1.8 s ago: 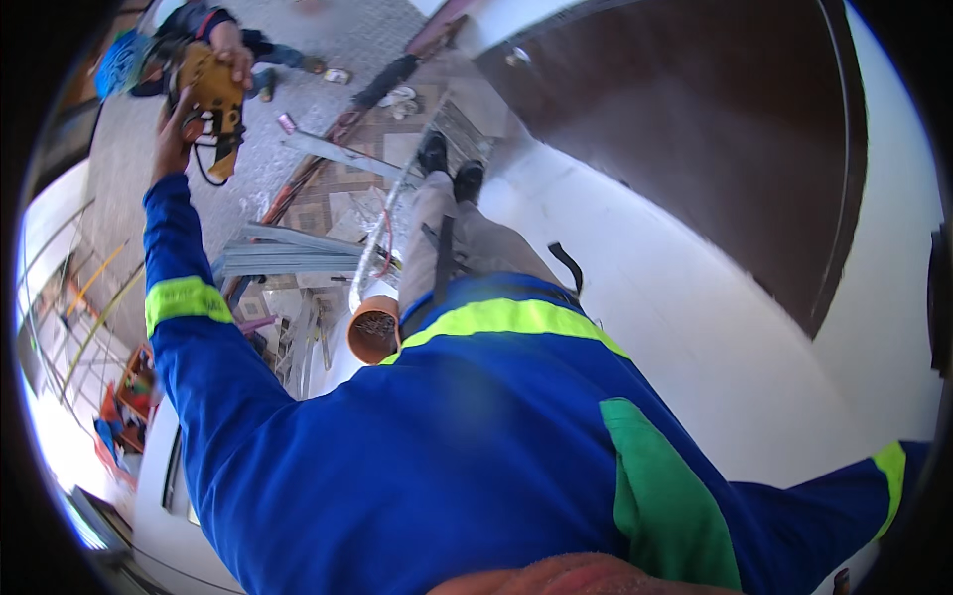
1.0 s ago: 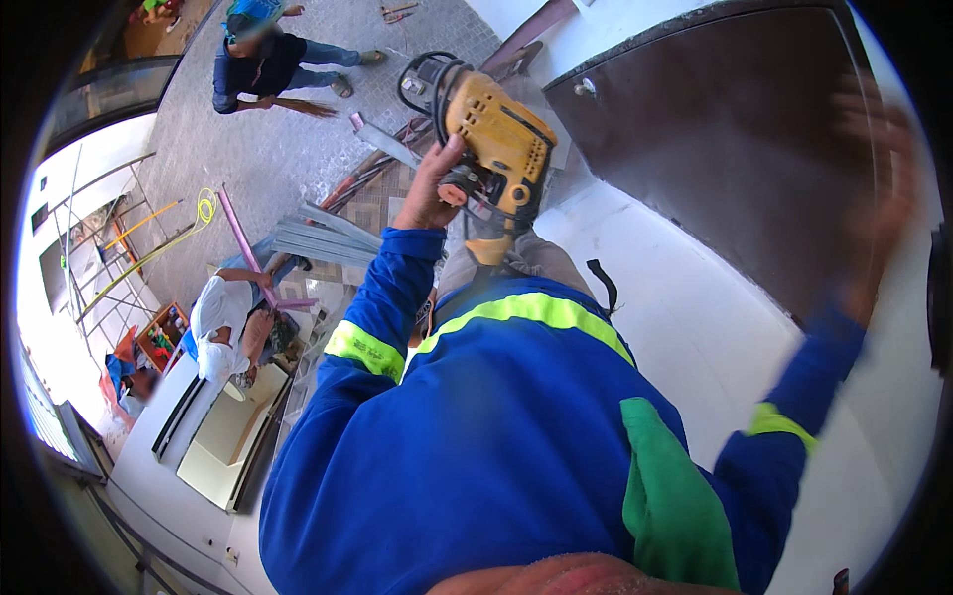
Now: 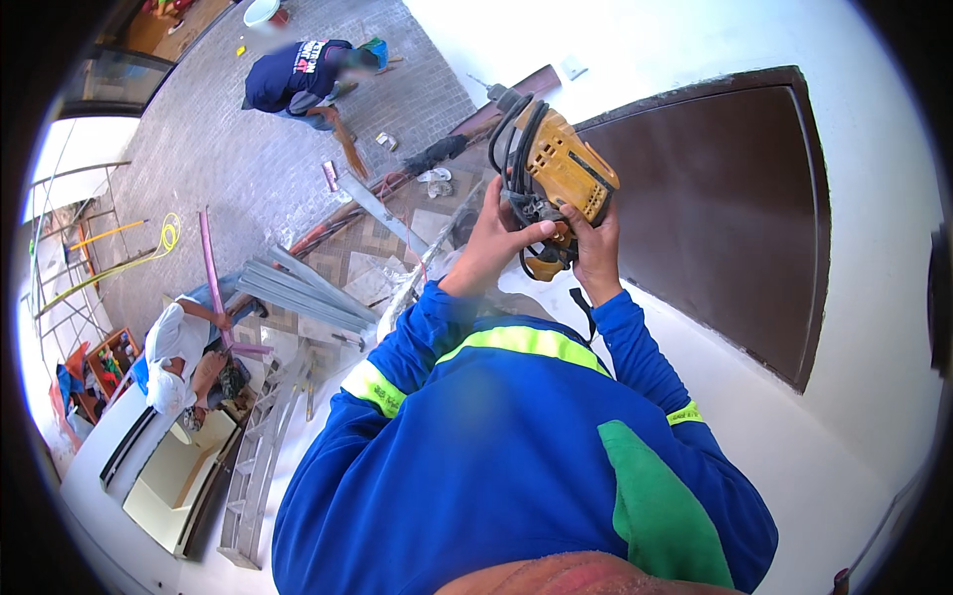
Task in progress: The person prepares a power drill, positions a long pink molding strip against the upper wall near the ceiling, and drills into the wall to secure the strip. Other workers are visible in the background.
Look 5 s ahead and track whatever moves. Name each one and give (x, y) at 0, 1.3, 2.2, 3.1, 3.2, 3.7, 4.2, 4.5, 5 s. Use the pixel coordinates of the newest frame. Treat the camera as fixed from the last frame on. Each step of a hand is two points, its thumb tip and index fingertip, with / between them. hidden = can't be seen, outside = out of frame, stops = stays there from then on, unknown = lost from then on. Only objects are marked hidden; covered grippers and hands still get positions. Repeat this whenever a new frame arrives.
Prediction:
yellow corded power drill: (563, 171) (551, 191) (546, 198) (562, 192) (559, 194) (538, 211) (556, 206) stops
left hand: (548, 224)/(507, 173) (533, 219)/(541, 210) (542, 254)/(539, 240) (521, 236)/(513, 233) (522, 236)/(515, 233) (530, 258)/(534, 250) (534, 258)/(516, 233) (542, 259)/(538, 228) (509, 220)/(502, 210)
right hand: (563, 207)/(582, 179) (572, 224)/(549, 220) (558, 217)/(554, 209) (559, 223)/(581, 201) (556, 228)/(580, 204) (541, 253)/(574, 227) (558, 238)/(576, 218) (560, 237)/(578, 221) (557, 245)/(577, 224)

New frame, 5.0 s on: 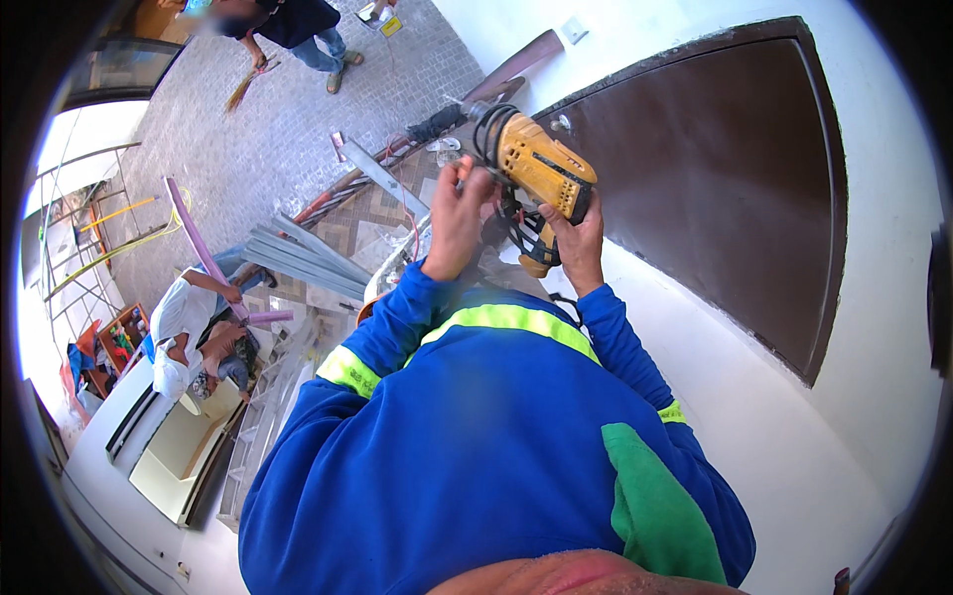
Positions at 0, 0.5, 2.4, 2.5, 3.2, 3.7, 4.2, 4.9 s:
left hand: (486, 177)/(481, 168) (504, 210)/(485, 170) (483, 242)/(515, 232) (484, 240)/(517, 228) (524, 239)/(532, 223) (499, 218)/(513, 203) (498, 212)/(505, 199) (516, 207)/(525, 198)
right hand: (541, 205)/(566, 184) (549, 193)/(563, 182) (547, 212)/(535, 198) (544, 208)/(536, 194) (560, 207)/(539, 194) (557, 206)/(554, 184) (563, 203)/(567, 178) (572, 198)/(551, 185)

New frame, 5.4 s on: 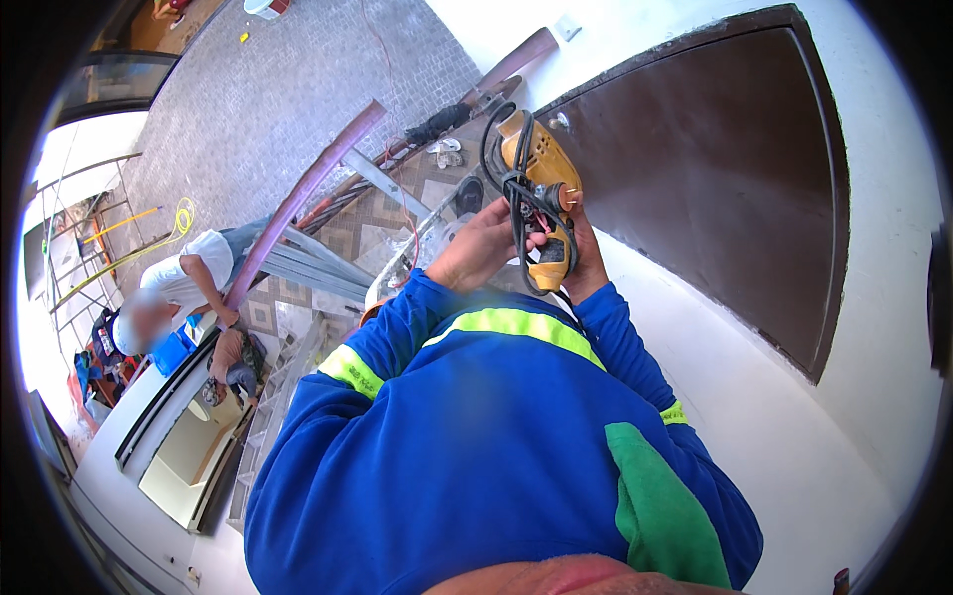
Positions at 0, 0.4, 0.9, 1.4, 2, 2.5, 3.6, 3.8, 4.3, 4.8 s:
yellow corded power drill: (539, 173) (550, 166) (549, 145) (556, 143) (551, 142) (588, 146) (579, 151) (583, 149) (565, 154) (557, 160)
left hand: (523, 215)/(532, 206) (514, 217)/(519, 208) (532, 196)/(542, 193) (521, 181)/(525, 175) (498, 165)/(506, 157) (454, 183)/(450, 171) (511, 185)/(514, 171) (495, 171)/(508, 156) (485, 176)/(510, 176) (540, 220)/(548, 209)
right hand: (583, 192)/(537, 211) (594, 190)/(547, 192) (559, 189)/(545, 181) (568, 188)/(553, 183) (589, 178)/(545, 177) (591, 180)/(606, 160) (588, 185)/(597, 168) (611, 182)/(587, 167) (610, 186)/(560, 182) (583, 185)/(576, 171)

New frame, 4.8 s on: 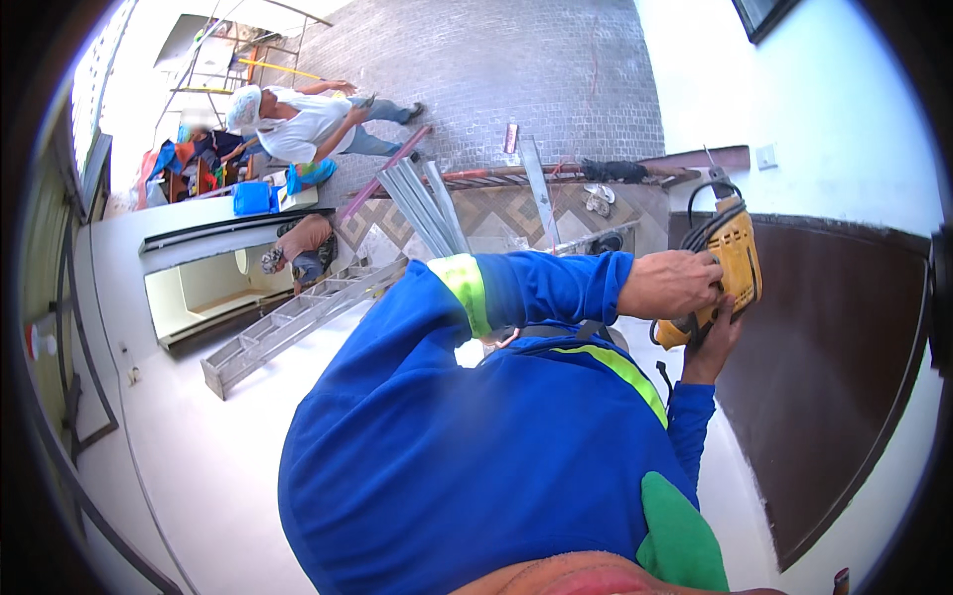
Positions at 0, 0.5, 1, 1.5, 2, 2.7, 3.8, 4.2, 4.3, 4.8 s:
yellow corded power drill: (725, 263) (724, 261) (725, 249) (705, 250) (711, 262) (714, 264) (722, 297) (809, 305) (817, 302) (820, 276)
left hand: (692, 301)/(701, 297) (694, 279)/(700, 247) (695, 289)/(689, 227) (685, 275)/(678, 234) (676, 289)/(676, 249) (667, 281)/(684, 230) (619, 118)/(617, 115) (576, 232)/(579, 224) (590, 252)/(603, 228) (736, 297)/(764, 262)
right hand: (731, 295)/(727, 281) (729, 296)/(725, 279) (727, 295)/(718, 271) (701, 287)/(716, 269) (702, 288)/(716, 275) (703, 291)/(711, 275) (715, 331)/(735, 303) (807, 349)/(800, 295) (815, 349)/(806, 292) (833, 332)/(796, 263)

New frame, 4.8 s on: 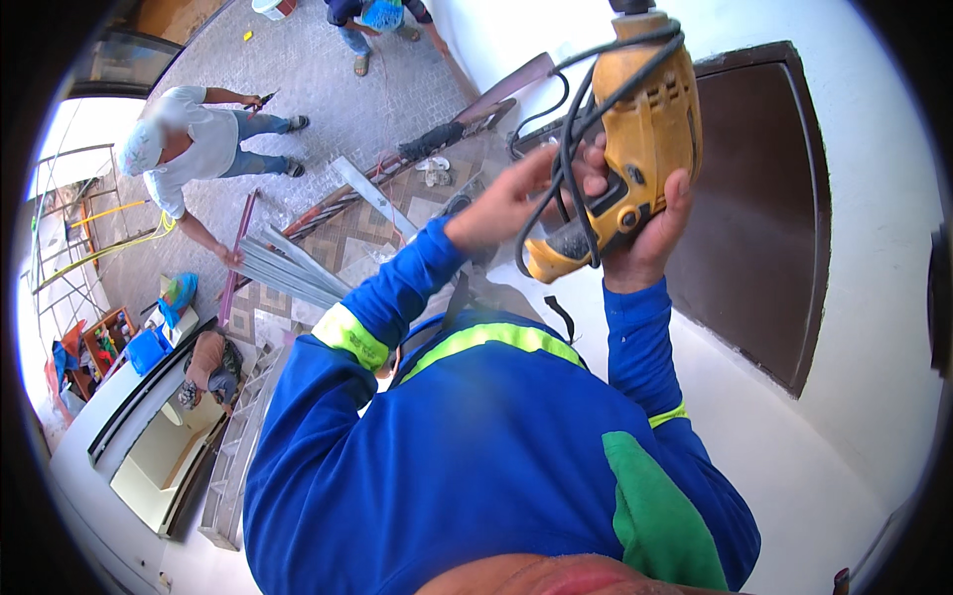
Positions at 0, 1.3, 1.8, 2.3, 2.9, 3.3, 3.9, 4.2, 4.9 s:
yellow corded power drill: (646, 128) (666, 148) (726, 143) (679, 211) (735, 220) (589, 164) (633, 186) (667, 233) (660, 253)
left hand: (566, 201)/(582, 148) (273, 91)/(294, 77) (272, 166)/(274, 169) (123, 127)/(127, 133) (123, 190)/(134, 167) (361, 249)/(383, 219) (484, 174)/(491, 181) (503, 157)/(501, 174) (430, 183)/(434, 178)
right hand: (693, 177)/(614, 131) (672, 169)/(672, 152) (737, 195)/(694, 139) (699, 248)/(709, 204) (758, 275)/(705, 232) (636, 201)/(545, 169) (676, 220)/(597, 187) (709, 267)/(623, 224) (689, 271)/(661, 258)

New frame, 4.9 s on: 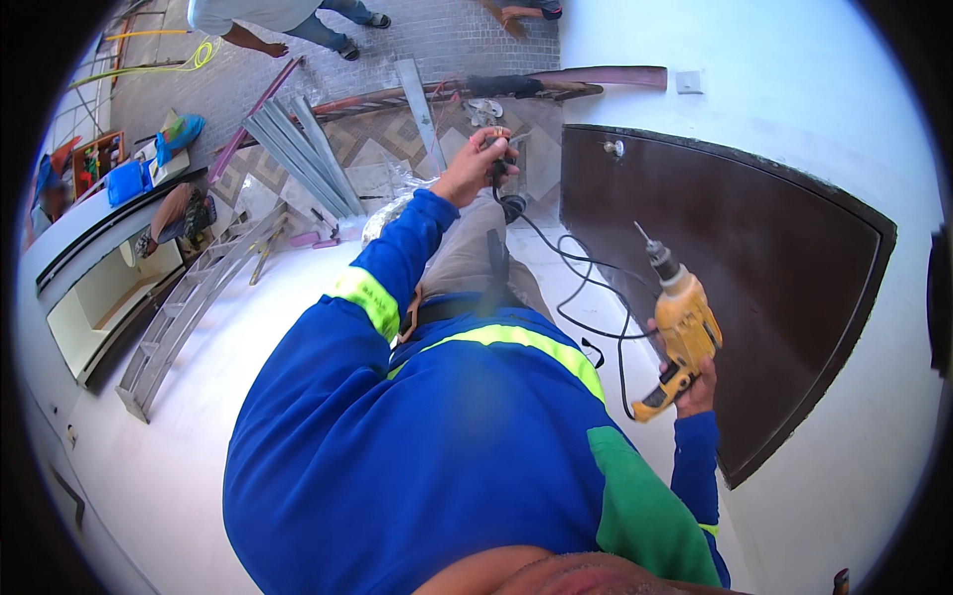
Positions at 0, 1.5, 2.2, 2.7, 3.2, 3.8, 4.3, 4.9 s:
yellow corded power drill: (686, 324) (569, 227) (597, 338) (585, 386) (569, 402) (563, 397) (553, 381) (557, 381)
left hand: (504, 139)/(508, 135) (515, 191)/(521, 195) (558, 323)/(558, 307) (543, 346)/(542, 335) (551, 340)/(555, 335) (567, 350)/(566, 345) (559, 347)/(560, 341) (562, 331)/(559, 316)
right hand: (705, 356)/(683, 326) (573, 261)/(585, 229) (597, 367)/(619, 335) (579, 421)/(606, 392) (570, 432)/(583, 402) (565, 409)/(563, 391) (556, 401)/(555, 372) (571, 409)/(570, 371)

